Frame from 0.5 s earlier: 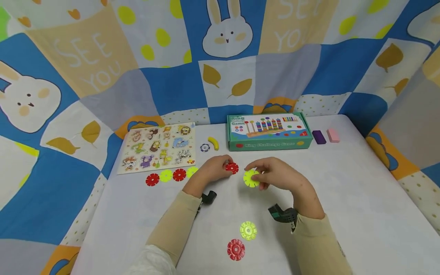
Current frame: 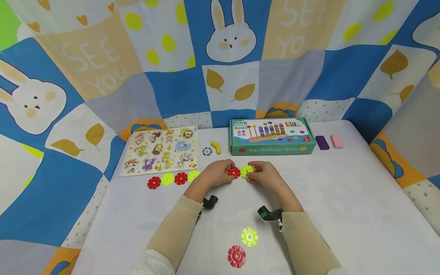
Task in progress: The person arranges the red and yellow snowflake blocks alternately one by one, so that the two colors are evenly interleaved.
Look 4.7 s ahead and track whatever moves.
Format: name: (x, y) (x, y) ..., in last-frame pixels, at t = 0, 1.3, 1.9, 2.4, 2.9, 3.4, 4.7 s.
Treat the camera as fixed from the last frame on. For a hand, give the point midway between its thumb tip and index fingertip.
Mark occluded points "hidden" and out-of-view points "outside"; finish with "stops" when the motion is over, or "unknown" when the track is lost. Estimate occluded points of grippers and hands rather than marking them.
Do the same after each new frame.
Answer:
red snowflake block: (236, 257) (236, 257) (236, 257) (236, 257) (239, 253) (243, 185) (259, 170)
left hand: (235, 173) (249, 172) (249, 174) (249, 173) (249, 174) (249, 178) (249, 174)
right hand: (249, 169) (252, 173) (241, 194) (235, 263) (235, 253) (245, 184) (266, 172)

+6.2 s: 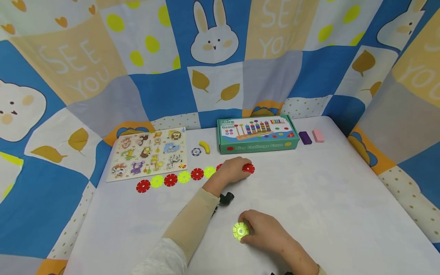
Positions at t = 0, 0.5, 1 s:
yellow snowflake block: (241, 231) (242, 228) (264, 165)
right hand: (242, 234) (239, 225) (264, 164)

